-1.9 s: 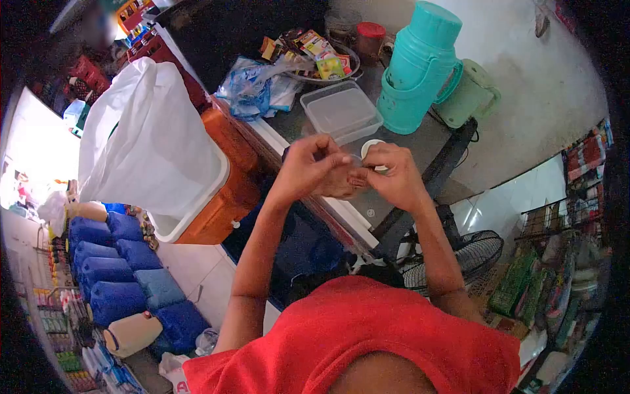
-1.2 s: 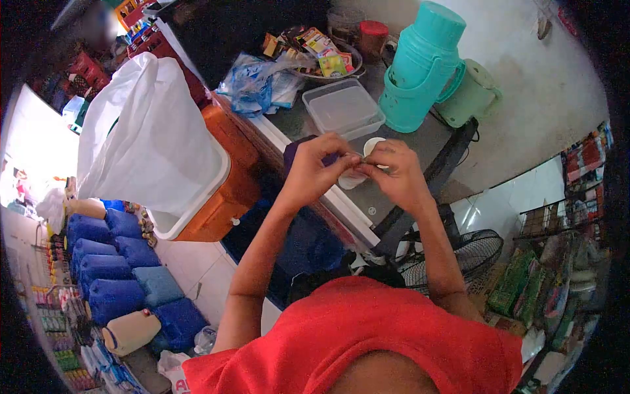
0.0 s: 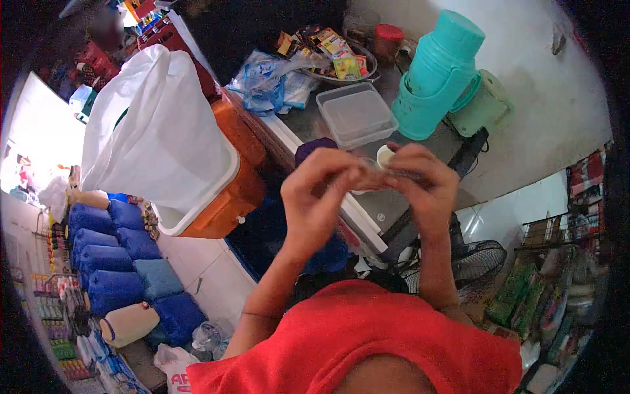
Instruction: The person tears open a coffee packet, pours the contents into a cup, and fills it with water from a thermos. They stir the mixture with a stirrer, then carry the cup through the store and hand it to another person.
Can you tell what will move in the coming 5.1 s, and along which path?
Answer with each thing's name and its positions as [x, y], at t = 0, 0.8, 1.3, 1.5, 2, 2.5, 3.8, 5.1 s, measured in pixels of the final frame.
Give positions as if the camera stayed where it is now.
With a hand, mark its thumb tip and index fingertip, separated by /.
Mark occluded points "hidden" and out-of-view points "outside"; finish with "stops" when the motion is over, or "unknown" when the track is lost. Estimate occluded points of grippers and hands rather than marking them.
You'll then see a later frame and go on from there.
cream Kopiko coffee packet: [368, 177] [394, 284] [372, 258] [373, 248] [371, 242] [399, 161] [366, 187] [425, 180]
left hand: [352, 170]/[356, 167] outside [377, 345]/[375, 358] [390, 339]/[383, 354] [350, 353]/[349, 362] [381, 136]/[382, 123] [333, 156]/[331, 162] [429, 178]/[423, 168]
right hand: [383, 181]/[388, 167] [418, 295]/[409, 296] [417, 265]/[406, 274] [418, 255]/[409, 267] [428, 257]/[421, 278] [422, 132]/[408, 128] [352, 186]/[354, 173] [426, 197]/[412, 182]

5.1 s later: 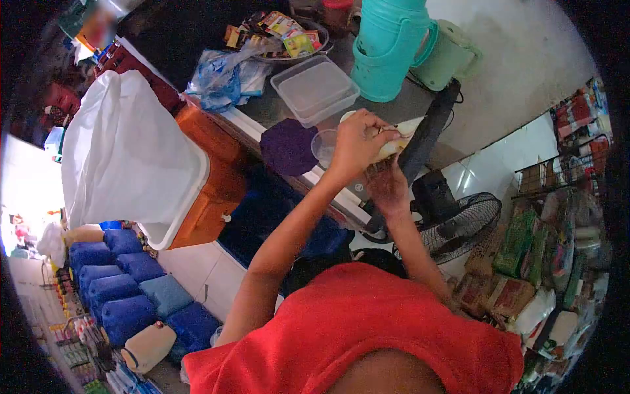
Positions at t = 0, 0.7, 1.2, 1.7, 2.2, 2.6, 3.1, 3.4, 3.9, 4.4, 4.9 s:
cream Kopiko coffee packet: [392, 141] [373, 115] [365, 112] [361, 115] [367, 109] [367, 106] [367, 106] [368, 108] stops
left hand: [394, 138]/[386, 128] [345, 110]/[345, 101] [340, 115]/[338, 112] [340, 116]/[340, 112] [342, 117]/[340, 112] stops
right hand: [398, 158]/[380, 146] [388, 119]/[392, 109] [379, 116]/[383, 103] [378, 120]/[383, 105] [389, 110]/[390, 104] [388, 108]/[391, 100] [393, 108]/[395, 103] [393, 107]/[396, 102] [386, 120]/[392, 112] [379, 118]/[382, 111] [386, 120]/[387, 117]

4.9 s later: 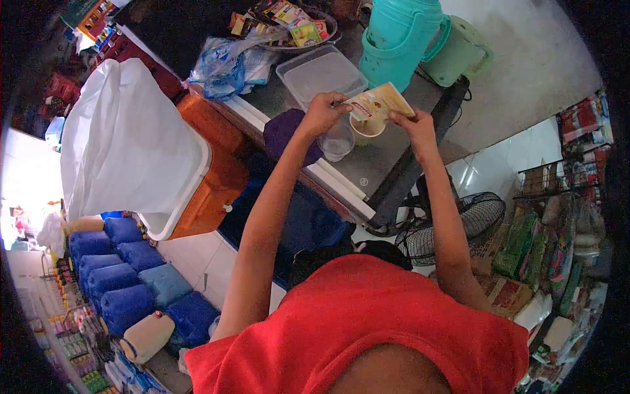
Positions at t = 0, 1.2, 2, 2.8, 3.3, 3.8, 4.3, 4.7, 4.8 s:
cream Kopiko coffee packet: [378, 104] [379, 106] [403, 114] [463, 176] [481, 245] [482, 230] [481, 215] [455, 159] [452, 152]
left hand: [351, 107]/[348, 105] [351, 109]/[349, 105] [375, 112]/[374, 106] [454, 152]/[451, 150] [471, 222]/[466, 224] [475, 212]/[471, 212] [471, 194]/[461, 194] [421, 117]/[415, 115] [420, 119]/[411, 115]
right hand: [392, 115]/[394, 112] [387, 120]/[387, 114] [399, 129]/[402, 121] [459, 185]/[466, 174] [478, 250]/[478, 240] [478, 233]/[475, 223] [474, 225]/[472, 215] [448, 166]/[443, 160] [452, 163]/[447, 155]

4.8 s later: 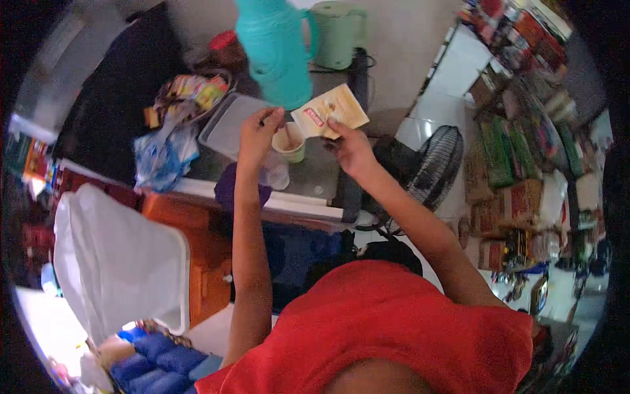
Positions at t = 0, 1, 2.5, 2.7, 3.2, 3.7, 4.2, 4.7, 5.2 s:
cream Kopiko coffee packet: [330, 112] [286, 119] [284, 112] [311, 101] [495, 200] [521, 255] [509, 210] [492, 185] [461, 169]
left hand: [281, 110]/[281, 111] [261, 133]/[262, 130] [259, 127]/[260, 123] [280, 114]/[278, 112] [470, 187]/[466, 186] [504, 243]/[499, 243] [484, 195]/[479, 196] [463, 163]/[461, 165] [449, 153]/[445, 153]
right hand: [332, 120]/[330, 118] [285, 134]/[294, 119] [293, 120]/[296, 110] [319, 112]/[320, 104] [497, 209]/[494, 203] [523, 263]/[523, 257] [512, 218]/[511, 211] [497, 196]/[493, 186] [466, 178]/[462, 170]

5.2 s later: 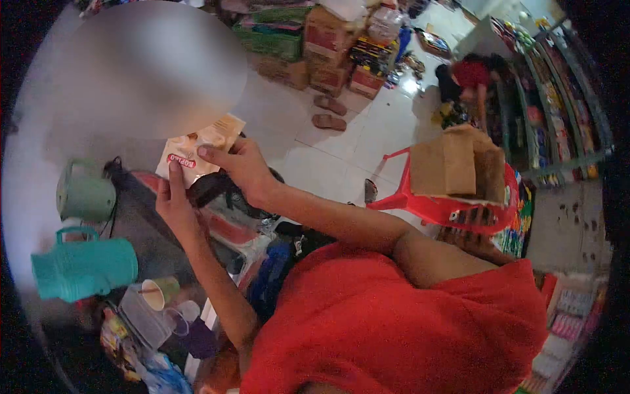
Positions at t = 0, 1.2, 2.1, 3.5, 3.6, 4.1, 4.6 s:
cream Kopiko coffee packet: [198, 148] [137, 288] [128, 275] stops
small torn packet corner: hidden hidden [145, 320] [145, 298] stops
left hand: [173, 163]/[179, 160] [150, 307]/[149, 305] [146, 318]/[145, 317] [144, 300]/[142, 304] stops
right hand: [204, 150]/[200, 147] [146, 289]/[136, 278] [133, 282]/[127, 271] stops

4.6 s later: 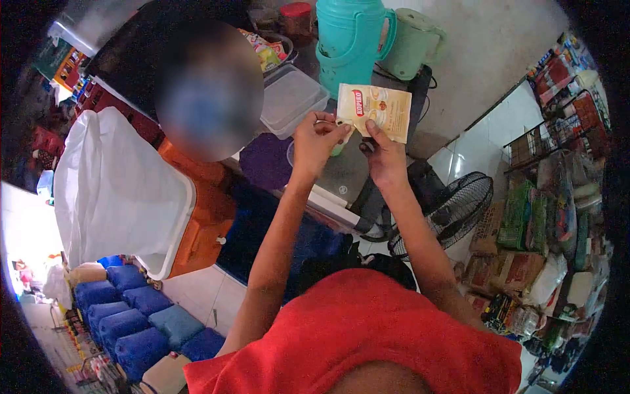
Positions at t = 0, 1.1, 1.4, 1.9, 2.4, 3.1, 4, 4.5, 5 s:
cream Kopiko coffee packet: [374, 111] [375, 116] [377, 118] [375, 118] [371, 119] [369, 122] [362, 129] [319, 140] [255, 150]
clear plastic cup: [296, 157] [296, 157] [296, 157] [296, 157] [296, 157] [308, 153] [232, 121] stops
small torn packet corner: [345, 131] hidden hidden hidden hidden hidden hidden hidden [236, 163]
left hand: [348, 127]/[334, 121] [344, 125]/[342, 122] [342, 127]/[342, 127] [344, 126]/[342, 125] [338, 126]/[332, 119] [319, 161]/[301, 131] [242, 114]/[214, 97] [298, 145]/[301, 136] [244, 160]/[241, 155]
right hand: [371, 122]/[376, 112] [367, 130]/[373, 119] [368, 131]/[374, 123] [368, 133]/[372, 124] [368, 131]/[369, 127] [366, 133]/[365, 131] [362, 141]/[363, 139] [324, 153]/[324, 148] [401, 52]/[399, 52]

